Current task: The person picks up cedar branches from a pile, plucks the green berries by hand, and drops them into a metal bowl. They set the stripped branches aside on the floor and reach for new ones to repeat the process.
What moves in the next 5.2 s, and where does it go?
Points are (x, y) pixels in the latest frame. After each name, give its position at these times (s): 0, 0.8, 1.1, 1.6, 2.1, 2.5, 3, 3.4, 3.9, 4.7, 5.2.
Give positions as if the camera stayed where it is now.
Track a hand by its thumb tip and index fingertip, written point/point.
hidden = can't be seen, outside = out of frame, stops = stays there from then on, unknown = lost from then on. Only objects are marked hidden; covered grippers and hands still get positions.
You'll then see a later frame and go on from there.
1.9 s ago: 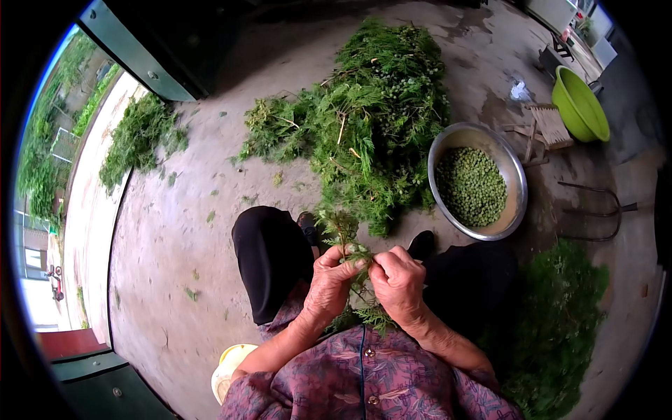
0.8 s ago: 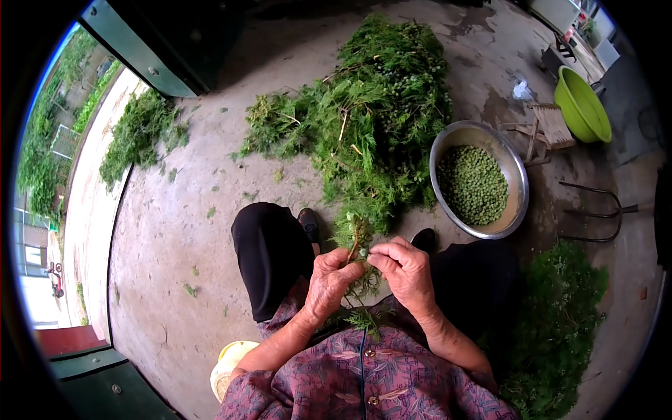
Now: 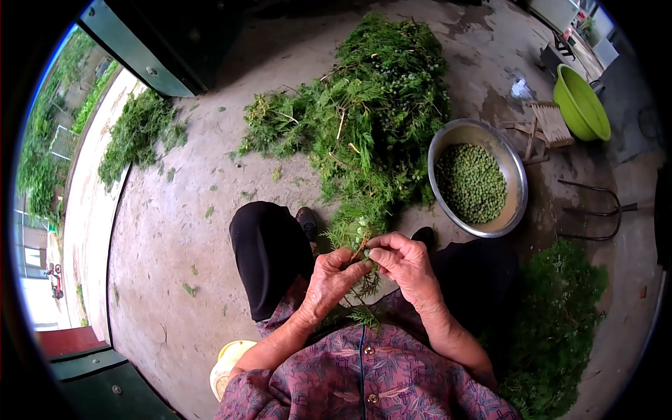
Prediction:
small cedar sprig: (358, 260) (361, 260) (359, 259) (348, 243) (364, 247) (364, 252) (356, 256) (358, 259) (356, 257) (366, 258) (369, 264)
left hand: (369, 267)/(366, 265) (368, 270)/(367, 271) (371, 268)/(364, 270) (368, 257)/(361, 256) (375, 265)/(369, 252) (374, 263)/(373, 268) (370, 261)/(364, 270) (369, 263)/(370, 269) (373, 266)/(365, 273) (367, 258)/(370, 261) (367, 257)/(369, 267)
right hand: (375, 251)/(371, 248) (376, 254)/(373, 256) (417, 228)/(409, 229) (389, 249)/(384, 250) (392, 244)/(383, 245) (382, 249)/(375, 248) (369, 258)/(373, 248) (393, 243)/(388, 247) (375, 254)/(378, 252) (381, 253)/(382, 243) (388, 245)/(383, 245)

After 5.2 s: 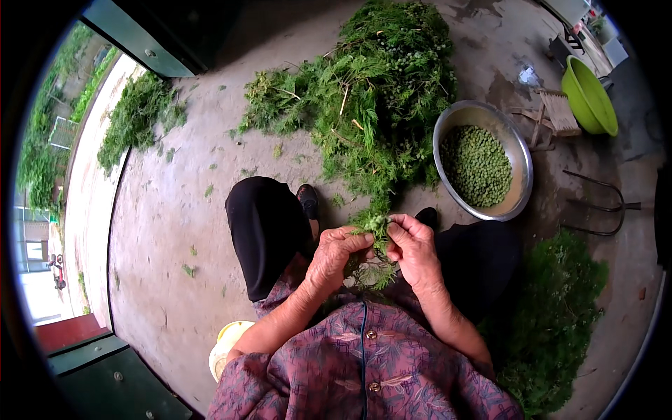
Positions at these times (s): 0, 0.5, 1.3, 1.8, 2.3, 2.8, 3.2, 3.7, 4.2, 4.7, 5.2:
small cedar sprig: (371, 244) (358, 238) (399, 222) (411, 213) (345, 205) (345, 210) (353, 215) (357, 216) (368, 222) (372, 227) (375, 226)
left hand: (369, 236)/(371, 247) (359, 213)/(365, 220) (408, 201)/(413, 207) (426, 214)/(425, 206) (368, 211)/(371, 194) (372, 228)/(384, 211) (383, 234)/(389, 221) (365, 239)/(385, 218) (378, 229)/(376, 218) (383, 226)/(385, 220) (383, 223)/(382, 223)
right hand: (391, 224)/(386, 224) (379, 242)/(380, 229) (432, 227)/(432, 219) (554, 175)/(539, 161) (425, 194)/(416, 185) (394, 227)/(402, 206) (406, 222)/(407, 211) (416, 215)/(408, 211) (423, 214)/(414, 205) (398, 225)/(391, 212) (415, 215)/(401, 215)

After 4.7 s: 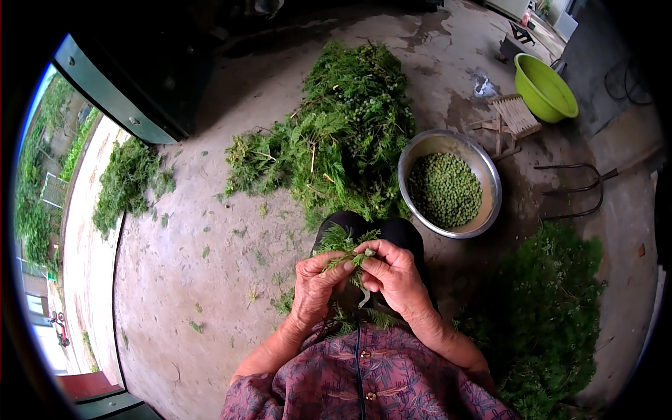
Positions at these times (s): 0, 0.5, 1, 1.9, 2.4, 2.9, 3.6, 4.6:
left hand: (351, 264)/(353, 259) (350, 262)/(351, 262) (330, 247)/(328, 244) (335, 255)/(338, 254) (345, 273)/(347, 269) (345, 280)/(345, 266) (338, 284)/(338, 271) (342, 278)/(341, 266)
right hand: (363, 261)/(356, 253) (373, 252)/(364, 253) (419, 224)/(406, 229) (499, 180)/(494, 176) (355, 251)/(352, 240) (378, 236)/(373, 236) (373, 237)/(364, 238) (360, 252)/(352, 257)

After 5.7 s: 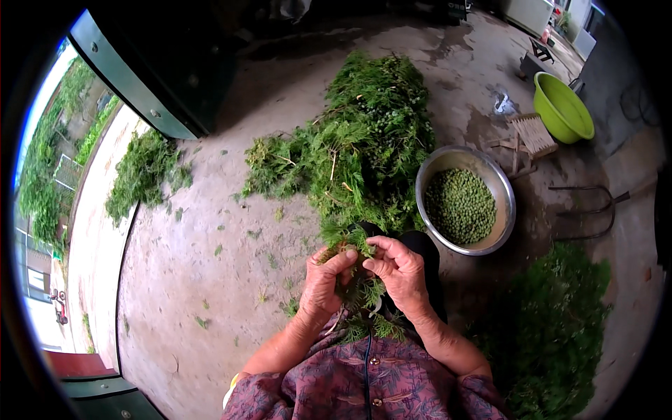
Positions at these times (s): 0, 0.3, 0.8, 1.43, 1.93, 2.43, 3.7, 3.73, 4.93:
small cedar sprig: (355, 273) (355, 273) (354, 276) (320, 287) (302, 273) (292, 272) (328, 282) (328, 281) (337, 287)
left hand: (352, 253)/(348, 252) (354, 255)/(352, 253) (349, 254)/(347, 249) (289, 240)/(295, 251) (261, 223)/(264, 241) (237, 238)/(251, 254) (334, 262)/(335, 261) (335, 262)/(336, 261) (339, 270)/(344, 269)
right hand: (364, 263)/(368, 243) (364, 263)/(365, 248) (379, 255)/(372, 242) (483, 192)/(476, 185) (383, 244)/(379, 230) (327, 260)/(326, 265) (352, 248)/(349, 246) (355, 245)/(351, 241) (361, 247)/(351, 247)

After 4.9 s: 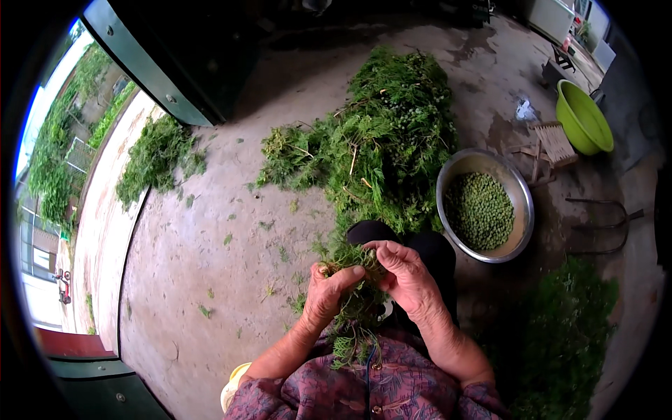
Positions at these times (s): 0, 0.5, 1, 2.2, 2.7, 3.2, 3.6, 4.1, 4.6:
small cedar sprig: (354, 289) (320, 286) (301, 264) (301, 347) (74, 193) hidden hidden hidden hidden
large cedar branch with berries: (362, 136) (362, 136) (362, 136) (362, 136) (362, 136) (362, 136) (362, 136) (358, 135) (342, 115)
left hand: (358, 270)/(363, 269) (298, 244)/(308, 257) (255, 217)/(269, 233) (301, 346)/(298, 346) (196, 220)/(202, 213) (274, 147)/(280, 146) (265, 149)/(272, 148) (235, 162)/(241, 158) (291, 140)/(294, 139)
right hand: (384, 247)/(372, 247) (473, 205)/(467, 199) (366, 271)/(365, 259) (321, 267)/(318, 263) (326, 269)/(321, 265) (404, 253)/(400, 253) (379, 217)/(376, 219) (362, 154)/(361, 158) (384, 129)/(385, 142)

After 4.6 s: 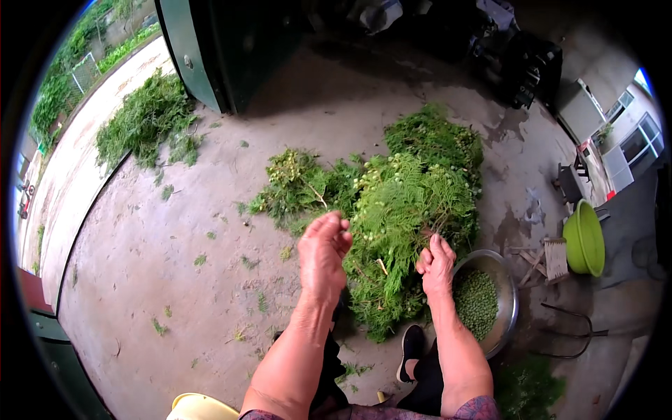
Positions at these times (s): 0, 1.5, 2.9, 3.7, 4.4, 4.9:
large cedar branch with berries: (404, 205) (420, 229) (451, 259) (457, 262) (460, 261) (467, 262)
left hand: (335, 216)/(337, 214) (410, 230)/(409, 229) (433, 264)/(423, 253) (442, 271)/(434, 258) (448, 279)/(439, 263) (448, 278)/(438, 264)
right hand: (437, 233)/(431, 246) (463, 261)/(460, 253) (463, 258)/(451, 253) (462, 263)/(452, 262) (447, 267)/(443, 263) (458, 266)/(456, 259)

